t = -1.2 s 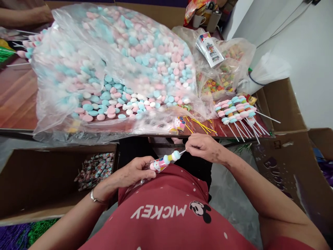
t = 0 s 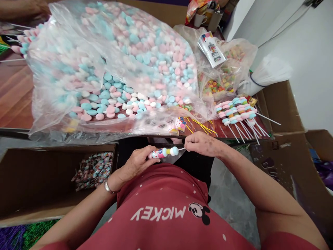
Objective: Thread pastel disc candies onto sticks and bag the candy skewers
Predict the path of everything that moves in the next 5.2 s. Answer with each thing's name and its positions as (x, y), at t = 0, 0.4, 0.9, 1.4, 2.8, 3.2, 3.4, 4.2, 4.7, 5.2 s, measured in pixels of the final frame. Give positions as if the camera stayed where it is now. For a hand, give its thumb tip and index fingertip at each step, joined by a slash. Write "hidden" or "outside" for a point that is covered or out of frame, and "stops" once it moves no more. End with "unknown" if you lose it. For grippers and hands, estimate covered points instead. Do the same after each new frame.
pastel candy skewer: (164, 153) (163, 159) (165, 157) (166, 160) (165, 153) (165, 151) (163, 151) (164, 145) (165, 124) (168, 102)
printed clear candy wrapper: (156, 155) (160, 160) (161, 160) (162, 162) (162, 154) (162, 153) (160, 152) (160, 147) (161, 126) (167, 103)
left hand: (159, 159)/(158, 153) (169, 170)/(164, 165) (168, 173)/(162, 165) (167, 181)/(160, 169) (169, 160)/(165, 156) (171, 161)/(166, 153) (167, 161)/(160, 157) (170, 155)/(162, 153) (158, 124)/(161, 124) (174, 108)/(169, 111)
right hand: (186, 148)/(191, 153) (171, 153)/(176, 156) (179, 144)/(184, 149) (177, 146)/(182, 151) (176, 147)/(180, 151) (175, 145)/(177, 151) (174, 145)/(178, 149) (178, 138)/(181, 144) (180, 122)/(183, 130) (176, 94)/(173, 95)

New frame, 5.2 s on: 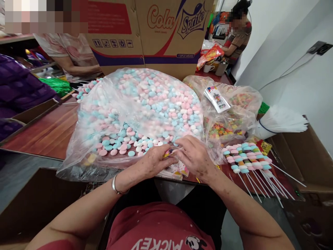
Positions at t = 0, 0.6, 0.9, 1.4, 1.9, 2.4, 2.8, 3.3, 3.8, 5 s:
pastel candy skewer: (169, 153) (169, 171) (171, 165) (175, 159) (167, 173) (165, 175) (168, 189) (176, 180) (182, 172) (174, 153)
printed clear candy wrapper: (168, 153) (167, 176) (170, 171) (173, 164) (164, 177) (161, 180) (164, 192) (172, 182) (180, 175) (173, 157)
yellow twist ties: hidden hidden hidden hidden hidden hidden hidden hidden (204, 169) (195, 167)
left hand: (175, 157)/(170, 160) (176, 146)/(182, 173) (176, 142)/(181, 158) (176, 150)/(176, 153) (179, 161)/(175, 165) (182, 165)/(174, 174) (185, 186)/(175, 193) (185, 185)/(186, 190) (192, 166)/(185, 170) (182, 144)/(178, 147)
right hand: (175, 149)/(173, 148) (179, 153)/(173, 134) (173, 156)/(176, 154) (177, 152)/(179, 152) (176, 164)/(174, 155) (184, 160)/(178, 160) (184, 188)/(178, 178) (188, 182)/(190, 191) (220, 169)/(213, 169) (205, 171)/(200, 168)

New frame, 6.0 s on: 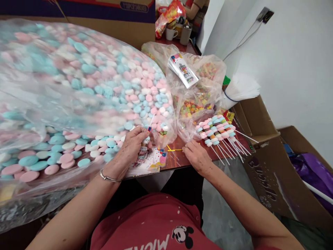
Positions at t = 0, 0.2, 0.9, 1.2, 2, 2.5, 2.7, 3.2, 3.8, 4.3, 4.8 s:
pastel candy skewer: (145, 144) (135, 132) (130, 158) (126, 175) (130, 168) (130, 171) (127, 172) (128, 168) (127, 169) (149, 180) (147, 173)
printed clear candy wrapper: (143, 149) (135, 134) (128, 162) (123, 182) (130, 174) (130, 177) (127, 178) (128, 174) (126, 175) (145, 186) (145, 180)
yellow twist ties: (175, 150) (170, 148) (148, 139) stops
gold twist tie: hidden hidden hidden hidden hidden hidden hidden hidden hidden (177, 149) (159, 157)
left hand: (152, 132)/(148, 135) (138, 127)/(136, 130) (150, 161)/(147, 168) (133, 160)/(131, 166) (135, 155)/(129, 157) (136, 157)/(130, 159) (133, 158)/(127, 160) (134, 155)/(129, 157) (133, 156)/(126, 157) (157, 166)/(154, 170) (155, 158)/(152, 159)
right hand: (185, 150)/(184, 153) (185, 147)/(184, 151) (182, 129)/(183, 135) (160, 136)/(158, 140) (193, 154)/(192, 148) (192, 146)/(189, 150) (197, 149)/(195, 153) (173, 131)/(168, 132) (194, 154)/(194, 157) (184, 153)/(181, 153) (161, 157)/(157, 164)

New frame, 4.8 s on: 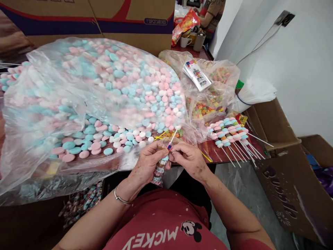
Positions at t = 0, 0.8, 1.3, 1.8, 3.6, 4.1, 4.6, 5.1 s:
pastel candy skewer: (162, 164) (155, 178) (155, 176) hidden hidden hidden hidden hidden
printed clear candy wrapper: (160, 169) (150, 181) (151, 178) hidden hidden hidden hidden hidden
printed clear candy wrapper: hidden hidden hidden hidden (152, 153) (168, 150) (182, 154) (178, 156)
left hand: (170, 151)/(166, 152) (176, 169)/(175, 170) (177, 172)/(177, 172) (174, 151)/(180, 149) (76, 195)/(78, 198) (165, 153)/(173, 149) (183, 159)/(178, 159) (178, 158)/(178, 161)
right hand: (174, 152)/(171, 157) (172, 168)/(164, 171) (175, 167)/(170, 170) (181, 149)/(176, 152) (168, 150)/(168, 150) (175, 148)/(172, 151) (188, 154)/(191, 141) (189, 155)/(187, 161)

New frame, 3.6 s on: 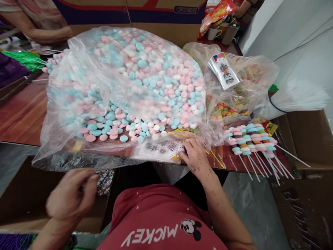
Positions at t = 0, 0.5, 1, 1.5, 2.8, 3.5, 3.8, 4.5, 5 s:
printed clear candy wrapper: (164, 149) (181, 148) (195, 155) (191, 156) (164, 150) (161, 145) (161, 142) (166, 146) (164, 145)
pastel candy skewer: hidden hidden hidden (258, 152) (241, 143) (201, 146) (202, 145) (196, 149) (191, 149)
left hand: (94, 174)/(95, 176) (178, 151)/(187, 149) (197, 161)/(191, 160) (191, 158)/(190, 162) (172, 145)/(169, 152) (163, 145)/(156, 152) (161, 141)/(154, 149) (166, 148)/(157, 154) (163, 145)/(161, 150)
right hand: (180, 149)/(180, 148) (188, 148)/(184, 150) (202, 157)/(208, 143) (203, 158)/(200, 164) (261, 166)/(256, 158) (232, 154)/(224, 150) (234, 152)/(227, 149) (223, 152)/(216, 149) (218, 153)/(210, 152)

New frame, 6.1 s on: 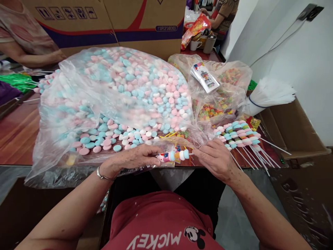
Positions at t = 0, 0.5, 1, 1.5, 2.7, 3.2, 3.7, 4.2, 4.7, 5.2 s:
printed clear candy wrapper: (160, 158) (161, 164) (175, 155) (136, 125) (145, 135) (143, 132) (156, 156) (154, 167) (157, 145) (154, 161)
pastel candy skewer: (173, 156) (170, 163) (175, 155) (152, 137) (148, 138) (147, 135) (156, 156) (157, 164) (158, 144) (157, 157)
left hand: (162, 163)/(166, 162) (168, 171)/(173, 165) (178, 162)/(186, 146) (138, 123)/(140, 123) (145, 115)/(143, 120) (145, 116)/(149, 125) (149, 159)/(151, 146) (166, 153)/(165, 162) (157, 136)/(159, 143) (159, 147)/(157, 152)
right hand: (198, 155)/(191, 153) (188, 159)/(186, 167) (183, 157)/(179, 161) (174, 155)/(168, 155) (161, 155)/(160, 159) (167, 152)/(161, 154) (176, 146)/(173, 151) (165, 142)/(175, 145) (155, 152)/(161, 141) (160, 148)/(161, 143)

